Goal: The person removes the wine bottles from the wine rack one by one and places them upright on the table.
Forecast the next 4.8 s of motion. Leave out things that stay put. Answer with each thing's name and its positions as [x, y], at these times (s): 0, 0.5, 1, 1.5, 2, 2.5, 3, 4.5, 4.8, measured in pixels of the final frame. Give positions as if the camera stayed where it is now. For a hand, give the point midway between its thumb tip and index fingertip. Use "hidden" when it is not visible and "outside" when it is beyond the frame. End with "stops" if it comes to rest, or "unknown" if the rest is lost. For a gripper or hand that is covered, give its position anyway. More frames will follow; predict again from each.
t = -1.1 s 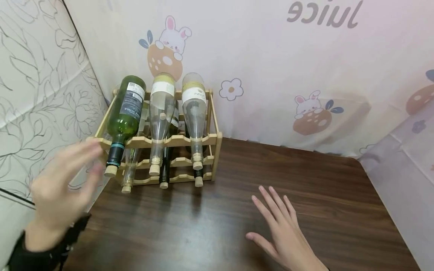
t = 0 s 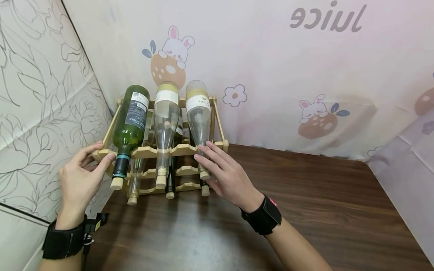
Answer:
clear bottle with white and gold label: [199, 120] [199, 119] [202, 118] [243, 99] [324, 109] [361, 146] [361, 153] [365, 160] [365, 160]
right hand: [208, 166] [208, 158] [211, 153] [256, 137] [354, 94] [404, 118] [402, 124] [386, 117] [308, 132]

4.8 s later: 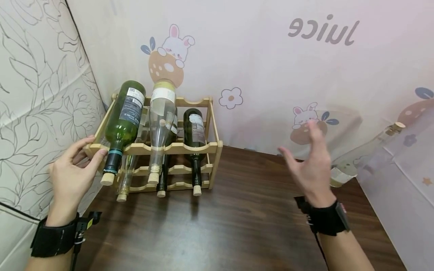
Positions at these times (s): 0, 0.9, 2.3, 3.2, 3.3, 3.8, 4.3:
clear bottle with white and gold label: [161, 119] [161, 119] [164, 118] [196, 102] [207, 100] [270, 122] [308, 139]
right hand: [302, 135] [167, 168] [163, 148] [206, 120] [220, 115] [292, 115] [338, 121]

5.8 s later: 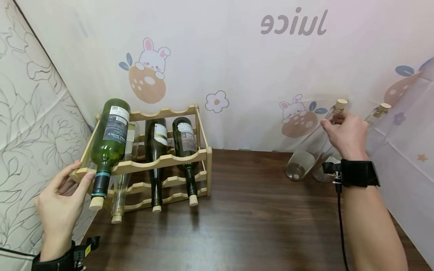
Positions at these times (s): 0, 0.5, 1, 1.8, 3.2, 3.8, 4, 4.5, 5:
clear bottle with white and gold label: [312, 147] [311, 147] [310, 146] [323, 135] stops
right hand: [336, 119] [335, 119] [334, 119] [291, 113] [142, 168] [97, 173] [96, 178] [99, 180] [110, 170]

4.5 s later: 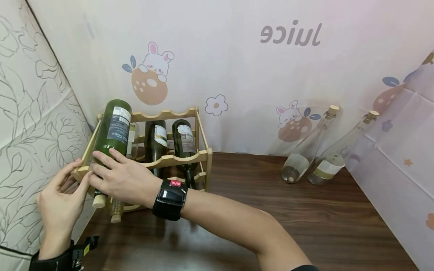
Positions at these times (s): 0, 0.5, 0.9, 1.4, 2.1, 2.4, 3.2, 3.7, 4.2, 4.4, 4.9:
green bottle with dark label and teal neck band: [113, 140] [117, 137] [122, 127] [180, 101] [269, 126] [275, 135] [275, 145] [275, 148] [276, 147] stops
right hand: [102, 178] [113, 168] [124, 150] [182, 114] [283, 105] [289, 110] [292, 118] [292, 119] [293, 120] [299, 116] [264, 136]

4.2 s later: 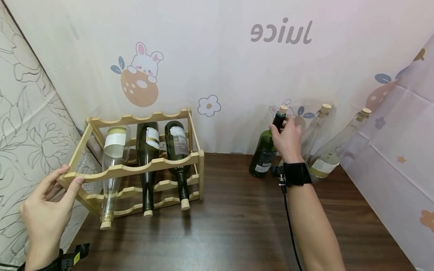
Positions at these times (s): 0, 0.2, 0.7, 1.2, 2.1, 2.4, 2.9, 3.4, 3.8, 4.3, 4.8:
dark olive bottle with brownish label: [178, 150] [178, 150] [178, 150] [178, 150] [178, 150] [176, 150] [175, 153] [179, 170] [184, 189] [193, 213] [202, 228]
right hand: [286, 120] [292, 115] [256, 136] [200, 188] [187, 181] [186, 180] [182, 178] [189, 196] [199, 220] [217, 255] [236, 243]

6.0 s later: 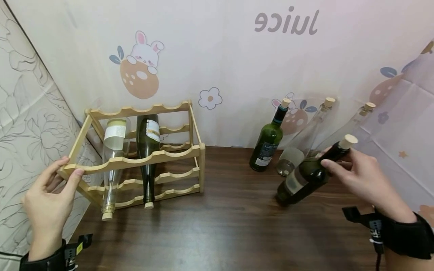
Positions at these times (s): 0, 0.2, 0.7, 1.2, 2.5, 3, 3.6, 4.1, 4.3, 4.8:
dark olive bottle with brownish label: [309, 176] [328, 177] [349, 179] [350, 177] [345, 175] stops
right hand: [332, 159] [353, 156] [381, 161] [383, 160] [369, 154] [264, 172] [193, 188] [161, 187] [156, 181] [152, 182]

